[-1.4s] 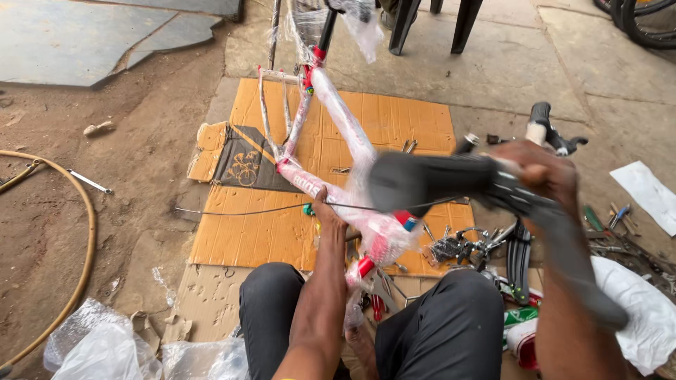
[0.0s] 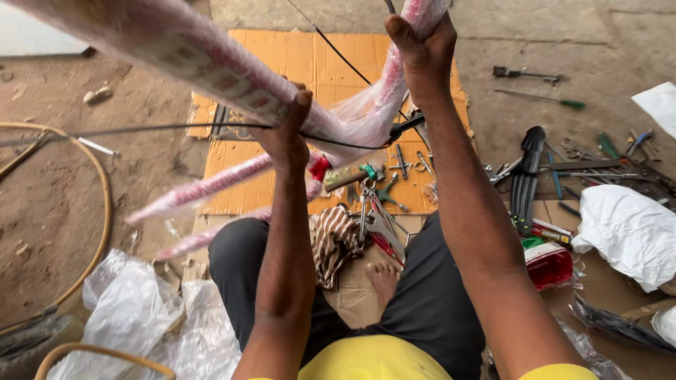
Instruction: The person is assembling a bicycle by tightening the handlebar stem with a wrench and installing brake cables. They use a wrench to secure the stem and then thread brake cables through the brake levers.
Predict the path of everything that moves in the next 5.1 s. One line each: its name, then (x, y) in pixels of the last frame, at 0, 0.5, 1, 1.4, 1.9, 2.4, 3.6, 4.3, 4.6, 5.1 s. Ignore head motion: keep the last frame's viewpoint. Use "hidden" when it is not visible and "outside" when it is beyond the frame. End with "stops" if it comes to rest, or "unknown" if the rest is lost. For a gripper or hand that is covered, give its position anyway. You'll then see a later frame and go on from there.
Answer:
pink bicycle frame in bubble wrap: (306, 111) (320, 102) (331, 95) (367, 83) (369, 89) (344, 98) (336, 87) (336, 87) (340, 87) (334, 90)
handlebar with black grips and brake levers: (407, 121) (384, 136) (372, 143) (340, 142) (327, 94) (288, 95) stops
black brake cable: (232, 125) hidden hidden hidden (357, 46) (340, 156) (271, 130) (245, 186) (230, 204) (240, 201)

